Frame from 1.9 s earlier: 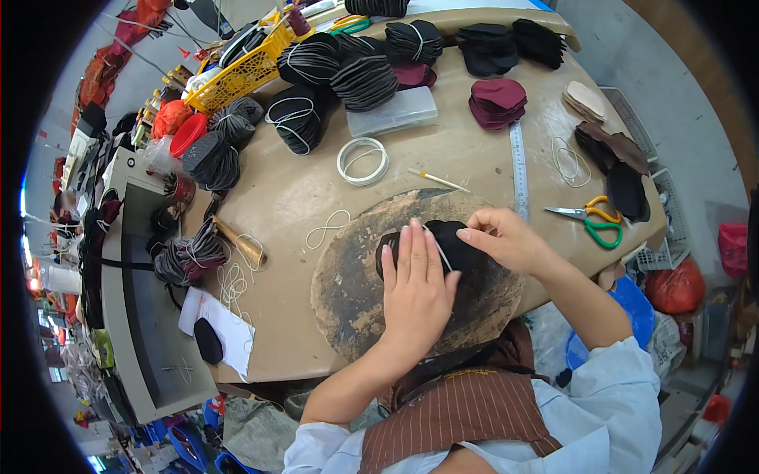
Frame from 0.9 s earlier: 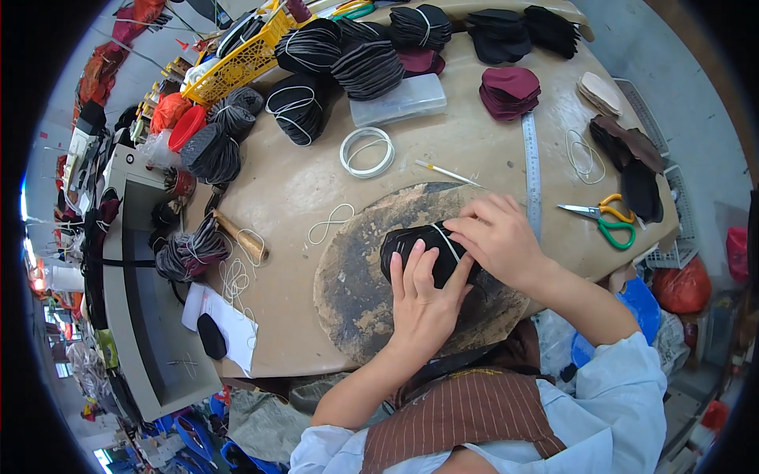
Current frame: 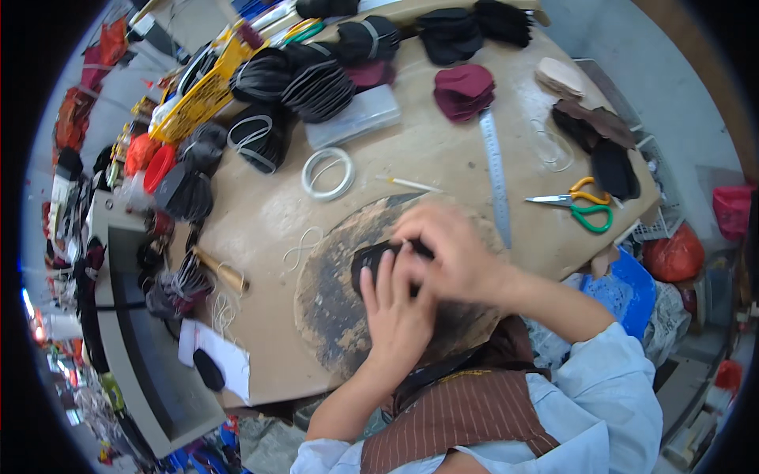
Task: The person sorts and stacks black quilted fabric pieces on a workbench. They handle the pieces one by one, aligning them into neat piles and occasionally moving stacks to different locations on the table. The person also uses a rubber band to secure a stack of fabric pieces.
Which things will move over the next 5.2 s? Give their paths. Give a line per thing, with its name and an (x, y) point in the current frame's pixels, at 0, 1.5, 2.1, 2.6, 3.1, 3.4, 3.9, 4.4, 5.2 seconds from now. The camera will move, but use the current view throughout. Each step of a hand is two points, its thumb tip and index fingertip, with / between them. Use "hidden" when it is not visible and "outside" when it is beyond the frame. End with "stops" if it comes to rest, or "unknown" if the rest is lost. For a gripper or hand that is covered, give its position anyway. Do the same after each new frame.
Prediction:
tied black fabric bundle: (389, 268) (391, 276) (309, 132) (301, 43) stops
tied gray fabric bundle: (190, 284) (190, 284) (190, 284) (190, 284) (190, 284) (190, 284) (186, 287) (229, 218) (228, 220)
left hand: (428, 295)/(425, 264) (366, 285)/(330, 260) (320, 155)/(248, 133) (304, 63)/(326, 36) (342, 200)/(353, 169) (253, 314)/(230, 294) (189, 286)/(175, 265) (259, 237)/(231, 210) (191, 205)/(195, 206)
right hand: (407, 263)/(401, 235) (404, 357)/(378, 316) (517, 251)/(512, 247) (514, 256)/(509, 254) (518, 250)/(512, 246) (520, 245)/(515, 240) (518, 237)/(515, 229) (526, 236)/(522, 229) (464, 165)/(457, 157)

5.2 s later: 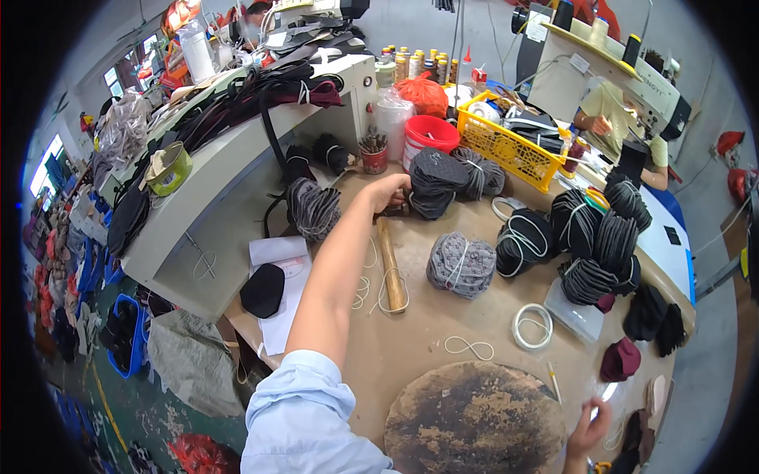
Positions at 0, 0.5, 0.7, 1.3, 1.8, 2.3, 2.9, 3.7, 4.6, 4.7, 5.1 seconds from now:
tied black fabric bundle: (313, 209) (313, 209) (313, 209) (313, 209) (313, 209) (313, 209) (345, 231) (448, 322) (461, 305) stops
stack of black quilted pieces: (438, 174) (434, 178) (437, 182) (581, 251) (614, 395) stops
tied bundle of quilted pieces: (429, 203) (434, 208) (434, 211) (527, 242) (588, 409) stops
left hand: (413, 185)/(413, 188) (416, 192)/(412, 196) (420, 202)/(417, 206) (528, 270)/(522, 226) (577, 398)/(588, 375) (302, 237)/(280, 203) (355, 258)/(329, 227) (435, 350)/(453, 347) (427, 400)/(439, 376) (437, 400)/(444, 377) (436, 401)/(444, 380)
right hand: (588, 407)/(591, 400) (443, 169)/(448, 169) (445, 178)/(454, 181) (597, 267)/(594, 218) (618, 397)/(616, 394) (635, 413)/(636, 400) outside outside (675, 348)/(654, 359) (680, 335)/(660, 344) (676, 319)/(663, 333)

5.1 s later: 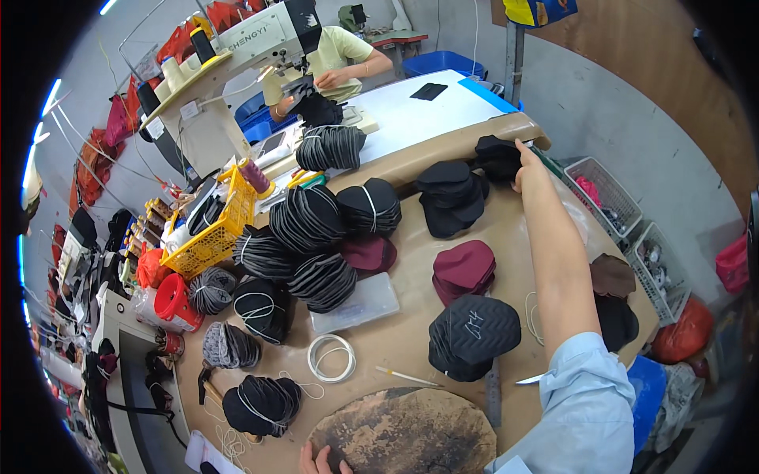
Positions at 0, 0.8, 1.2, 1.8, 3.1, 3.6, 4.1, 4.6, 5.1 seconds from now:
tied black fabric bundle: (262, 405) (262, 405) (262, 405) (262, 405) (231, 354) (233, 359) stops
stack of black quilted pieces: (477, 331) (477, 331) (477, 331) (477, 331) (477, 331) (477, 331) (477, 331) (473, 300) (487, 286)
loose stack of black fabric pieces: (499, 158) (494, 148) (378, 425) (356, 351) (374, 353) stops
loose stack of black fabric pieces: (452, 197) (452, 197) (452, 197) (452, 197) (437, 195) (312, 419) (321, 415) (314, 413) (317, 408)
left hand: (342, 462)/(326, 447) (364, 453)/(323, 426) outside/(386, 386) (354, 371)/(358, 357) (266, 389)/(266, 365) (283, 456)/(262, 440) (332, 446)/(296, 433) (307, 439)/(281, 427) (312, 433)/(286, 422)
right hand: (515, 140)/(521, 160) (510, 146)/(517, 128) (408, 414)/(413, 338) (486, 204)/(491, 184) (439, 206)/(444, 163) (350, 441)/(329, 449) (392, 427)/(366, 429) (485, 305)/(483, 292) (498, 287)/(501, 278)

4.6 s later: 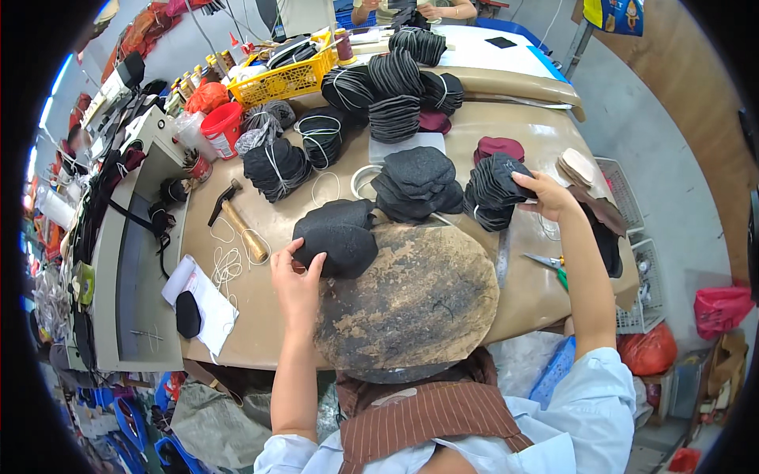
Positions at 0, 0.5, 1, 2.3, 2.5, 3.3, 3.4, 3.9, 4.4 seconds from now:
stack of black quilted pieces: (500, 180) (512, 177) (515, 176) (501, 230) (467, 287) (457, 322) (456, 322) stops
left hand: (321, 258)/(300, 241) (327, 256)/(304, 241) (328, 258)/(305, 244) (324, 266)/(299, 253) (357, 288)/(335, 267) (454, 327)/(433, 286) (452, 326)/(432, 288) (448, 291)/(434, 293) (440, 278)/(430, 283)
right hand: (514, 175)/(510, 176) (524, 170)/(524, 173) (521, 179)/(534, 166) (521, 248)/(516, 214) (491, 306)/(478, 305) (471, 306)/(480, 300) (473, 297)/(480, 302) (469, 306)/(478, 309) (469, 311)/(476, 299)

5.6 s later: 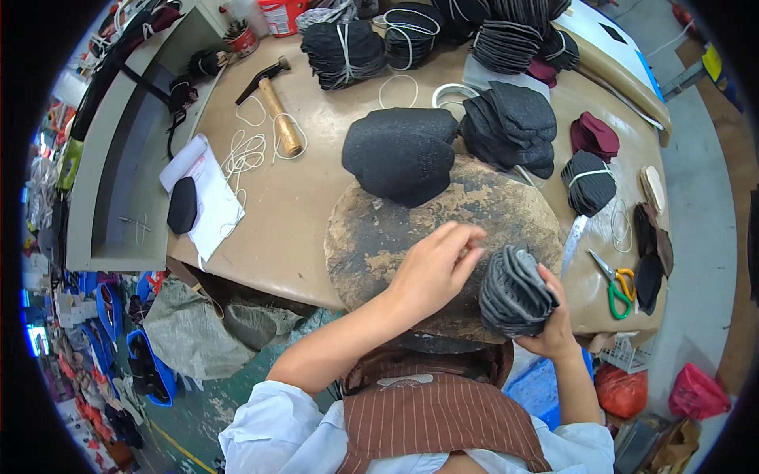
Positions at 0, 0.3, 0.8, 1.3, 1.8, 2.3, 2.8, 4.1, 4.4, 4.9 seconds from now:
stack of black quilted pieces: (517, 292) (545, 232) (544, 227) (551, 222) stops
single quilted fabric piece: hidden (510, 303) (510, 303) (510, 303) (530, 298) (554, 288) (553, 292) (546, 292) stops
single black fabric piece: hidden hidden (397, 160) (402, 157) (449, 302) (453, 280) (455, 301) (460, 299) (460, 301) (484, 279)
left hand: (476, 251)/(478, 233) (381, 237)/(384, 216) (366, 201)/(393, 168) (371, 187)/(394, 162) (431, 285)/(436, 271) (420, 278)/(433, 264) (440, 402)/(462, 392) (407, 336)/(432, 317) (413, 322)/(434, 314) (424, 281)/(443, 266)
right hand: (513, 327)/(543, 281) (568, 252)/(565, 221) (572, 227)/(568, 218) (524, 340)/(522, 301) (554, 324)/(555, 308) (568, 302)/(572, 285) (570, 299)/(568, 286) (559, 302)/(557, 289) stops

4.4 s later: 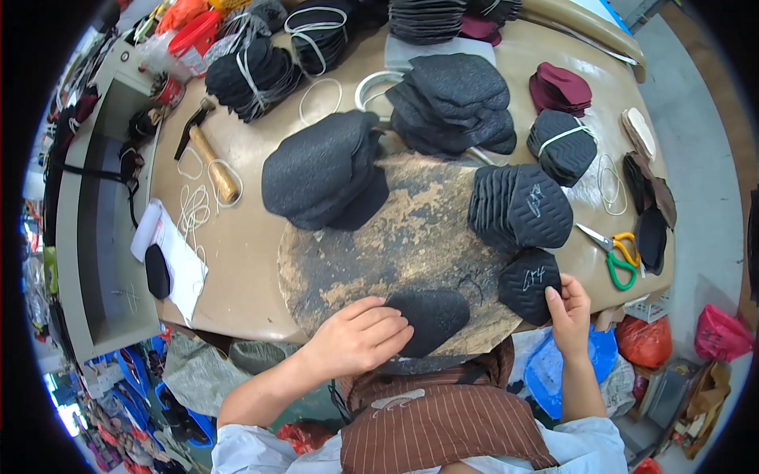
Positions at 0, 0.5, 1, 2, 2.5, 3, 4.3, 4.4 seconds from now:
loose stack of black fabric pieces: (325, 169) (325, 169) (325, 169) (325, 169) (325, 169) (325, 169) (314, 121) (309, 128)
single quilted fabric piece: (529, 286) (530, 288) (530, 286) (533, 282) (529, 283) (543, 311) stops
single black fabric piece: (427, 321) (439, 303) (311, 168) (309, 171) (308, 143) (231, 223) hidden hidden
single black fabric piece: hidden hidden hidden hidden hidden (465, 80) (466, 48) (478, 21)
left hand: (388, 345)/(408, 333) (383, 309)/(397, 291) (331, 197)/(300, 146) (271, 156)/(271, 145) (293, 123)/(287, 112) (216, 218)/(216, 218) (323, 171)/(337, 138) (313, 186)/(313, 143)
right hand: (548, 290)/(545, 277) (547, 291)/(545, 277) (546, 289)/(544, 276) (547, 279)/(557, 259) (545, 281)/(563, 259) (373, 235)/(361, 169) (487, 71)/(477, 47) (507, 68)/(494, 39)

